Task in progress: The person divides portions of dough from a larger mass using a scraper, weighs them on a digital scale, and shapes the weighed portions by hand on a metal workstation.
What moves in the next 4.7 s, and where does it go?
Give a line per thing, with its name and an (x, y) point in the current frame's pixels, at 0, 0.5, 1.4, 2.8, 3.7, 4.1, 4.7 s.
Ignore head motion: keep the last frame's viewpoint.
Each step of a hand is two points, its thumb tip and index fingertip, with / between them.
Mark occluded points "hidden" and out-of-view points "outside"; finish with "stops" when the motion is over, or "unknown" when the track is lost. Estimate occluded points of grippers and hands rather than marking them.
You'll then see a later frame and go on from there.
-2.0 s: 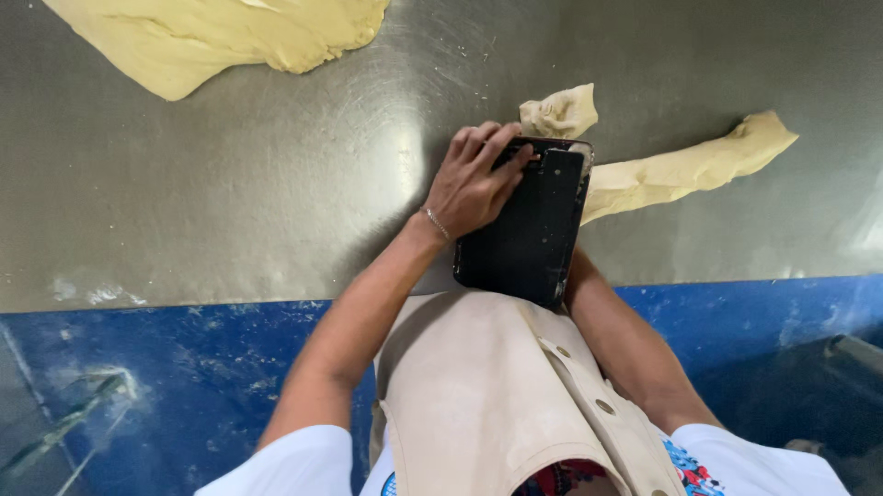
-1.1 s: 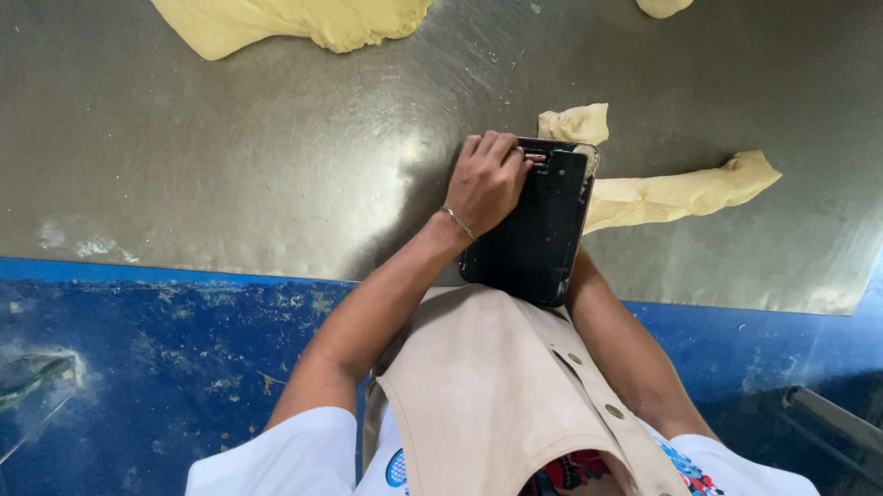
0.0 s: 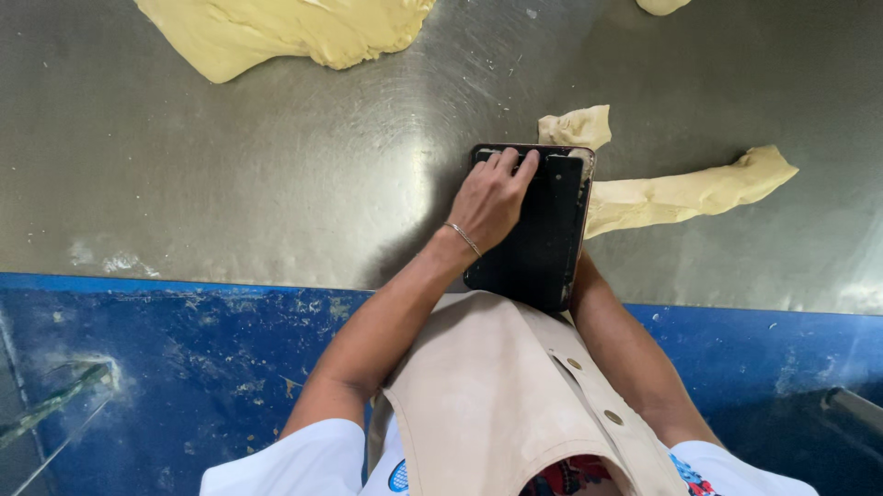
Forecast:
digital kitchen scale: (528, 227) (526, 223) (518, 221) (525, 227) (510, 202) (470, 192) (403, 176)
blue plastic dough scraper: hidden hidden hidden hidden hidden (537, 250) (497, 234)
left hand: (518, 180)/(531, 150) (517, 162)/(525, 145) (511, 164)/(512, 151) (530, 166)/(525, 147) (532, 213)/(470, 177) (476, 170)/(458, 159) (371, 163)/(371, 152)
right hand: (548, 190)/(524, 166) (547, 187)/(517, 170) (540, 163)/(507, 153) (511, 134)/(477, 138) (519, 134)/(492, 145) (481, 148)/(496, 131) (495, 253)/(531, 210)

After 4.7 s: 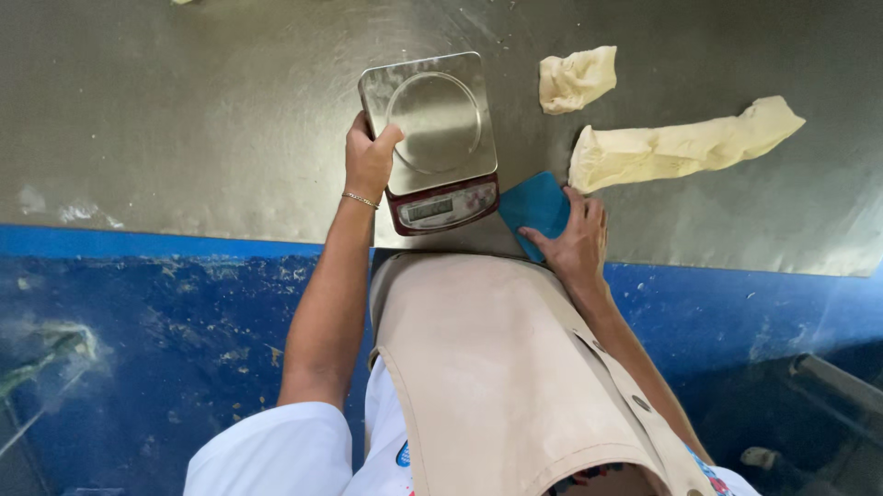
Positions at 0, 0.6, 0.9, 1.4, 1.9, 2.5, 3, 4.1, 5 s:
digital kitchen scale: (432, 142) (418, 125) stops
blue plastic dough scraper: (535, 212) (566, 217) (747, 158) (704, 86) (700, 57) (734, 56) (723, 73) (693, 161) (625, 200)
small lumpy dough piece: (577, 80) (577, 80) (577, 80) (577, 80) (577, 80) (577, 80) (586, 69) (393, 178) (455, 89)
long dough strip: (683, 149) (683, 149) (683, 149) (683, 149) (683, 149) (683, 149) (683, 149) (683, 149) (663, 105)
left hand: (395, 125)/(394, 112) (416, 126)/(399, 117) (517, 210)/(510, 197) (512, 196)/(504, 150) (527, 195)/(513, 148) (584, 65)/(592, 7) (564, 48)/(549, 52) (443, 153)/(425, 96) (540, 164)/(537, 163)
right hand: (522, 231)/(565, 187) (565, 226)/(579, 222) (751, 168)/(763, 160) (694, 85)/(694, 109) (688, 50)/(703, 69) (718, 47)/(730, 65) (722, 53)/(728, 60) (715, 148)/(727, 141) (616, 198)/(639, 177)

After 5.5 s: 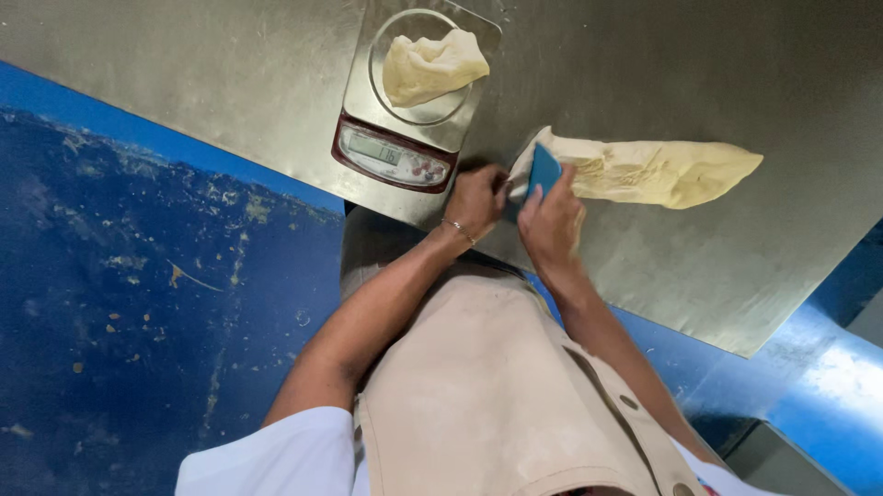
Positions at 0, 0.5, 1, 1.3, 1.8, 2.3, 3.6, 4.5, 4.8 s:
blue plastic dough scraper: (544, 175) (517, 234) (524, 237) (559, 227) (545, 202) (472, 179) (543, 255) (545, 252) (546, 259)
long dough strip: (639, 171) (639, 193) (639, 193) (646, 154) (616, 152) (622, 168) (622, 168) (635, 183) (624, 183)
left hand: (505, 185)/(505, 177) (498, 173)/(499, 164) (475, 119)/(479, 49) (540, 145)/(560, 117) (483, 181)/(480, 177) (369, 109)/(349, 98) (515, 189)/(517, 153) (535, 184)/(541, 174) (497, 154)/(531, 108)
right hand: (538, 185)/(560, 158) (514, 224)/(541, 200) (516, 230)/(536, 209) (554, 223)/(578, 209) (542, 194)/(567, 180) (465, 171)/(482, 155) (535, 246)/(550, 213) (536, 243)/(548, 214) (539, 250)/(550, 223)

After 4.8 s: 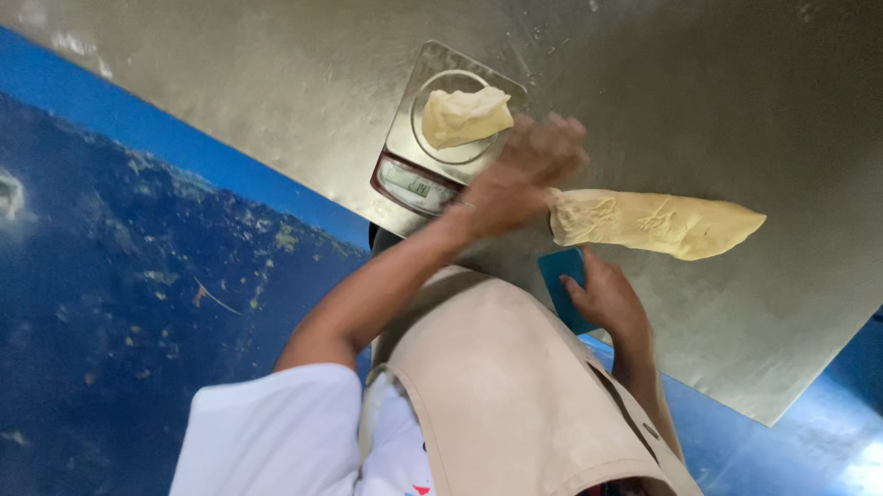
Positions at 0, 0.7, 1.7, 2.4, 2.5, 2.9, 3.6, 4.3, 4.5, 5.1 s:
blue plastic dough scraper: (570, 289) (557, 291) (592, 250) (547, 201) (550, 217) (593, 258) (543, 199) (571, 255) (600, 256) (531, 202)
long dough strip: (655, 223) (655, 223) (645, 227) (663, 216) (663, 216) (655, 193) (644, 200) (642, 200) stops
squarish cut dough portion: hidden hidden hidden (442, 99) (431, 77) stops
right hand: (564, 280)/(575, 257) (561, 283)/(583, 262) (584, 247)/(609, 239) (547, 185)/(579, 171) (548, 203)/(578, 185) (593, 247)/(616, 243) (545, 198)/(567, 182) (574, 241)/(595, 236) (600, 241)/(621, 236) (530, 196)/(553, 182)

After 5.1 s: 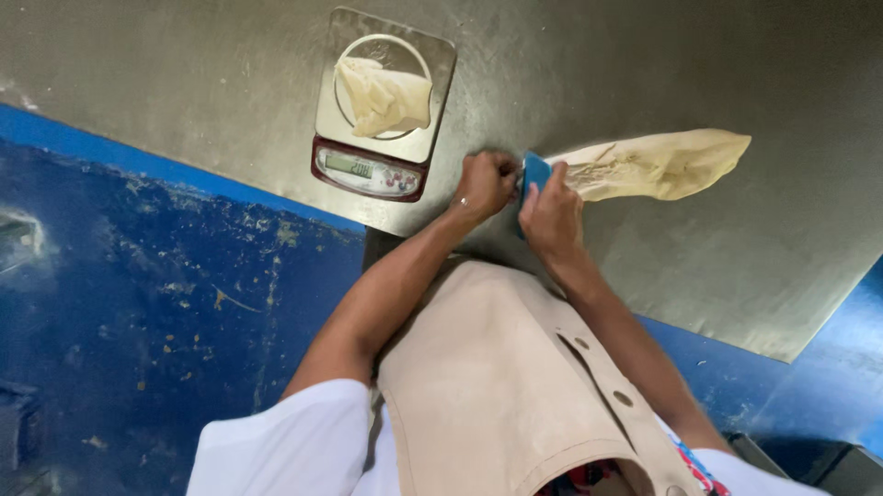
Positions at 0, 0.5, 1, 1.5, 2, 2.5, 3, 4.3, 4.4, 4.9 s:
blue plastic dough scraper: (534, 186) (535, 216) (638, 217) (607, 221) (598, 213) (606, 225) (601, 222) (601, 224) (600, 228) (616, 216)
long dough strip: (648, 164) (655, 175) (669, 167) (642, 170) (649, 174) (649, 174) (645, 168) (645, 179) stops
squarish cut dough portion: (385, 98) (385, 98) (385, 98) (385, 98) (385, 98) (385, 98) (385, 98) (393, 80) (370, 56) hidden
left hand: (513, 173)/(517, 171) (442, 165)/(406, 119) (576, 175)/(578, 164) (516, 201)/(525, 193) (410, 155)/(396, 120) (444, 144)/(419, 98) (542, 181)/(544, 176) (389, 72)/(379, 76) (354, 20)/(360, 45) (583, 141)/(584, 93)
right hand: (532, 180)/(553, 159) (532, 200)/(555, 183) (637, 203)/(669, 190) (610, 204)/(637, 190) (597, 197)/(625, 184) (607, 208)/(633, 195) (602, 206)/(629, 194) (602, 209)/(630, 199) (601, 212)/(627, 203) (619, 213)/(633, 206)

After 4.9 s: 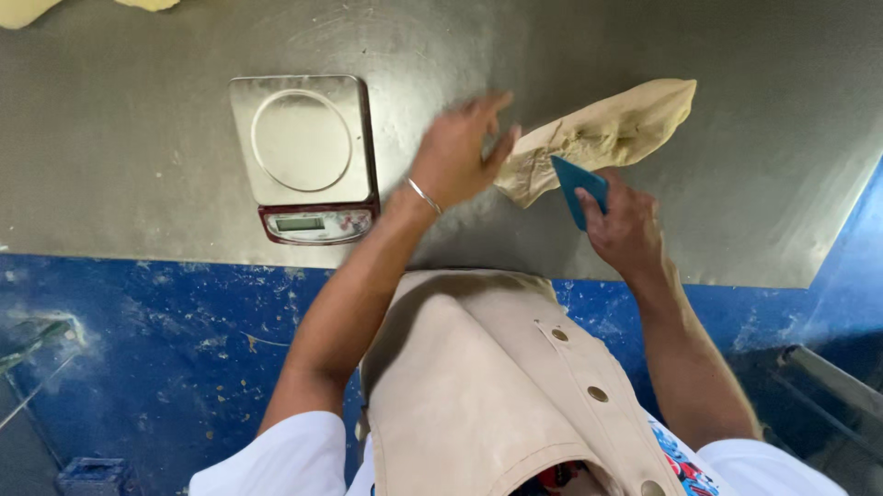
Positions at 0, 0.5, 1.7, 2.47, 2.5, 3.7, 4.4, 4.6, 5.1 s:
blue plastic dough scraper: (579, 190) (538, 166) (487, 208) (562, 156) (550, 175) (514, 174) (635, 198) (600, 196) (325, 170)
long dough strip: (597, 138) (591, 117) (599, 142) (632, 107) (633, 108) (636, 89) (616, 75) (485, 157) (457, 184)
angular cut dough portion: hidden hidden (312, 123) (312, 123) (312, 123) (312, 123) (312, 123) (312, 123) (361, 79)
left hand: (514, 131)/(502, 81) (501, 158)/(482, 127) (286, 198)/(259, 184) (541, 117)/(527, 97) (537, 117)/(527, 97) (348, 117)/(276, 82) (550, 111)/(556, 95) (448, 174)/(442, 157) (293, 146)/(274, 140)
right hand: (580, 187)/(594, 175) (528, 157)/(549, 128) (477, 195)/(498, 181) (558, 138)/(588, 111) (556, 155)/(583, 129) (505, 159)/(529, 144) (640, 178)/(663, 170) (599, 177)/(625, 168) (312, 167)/(315, 141)

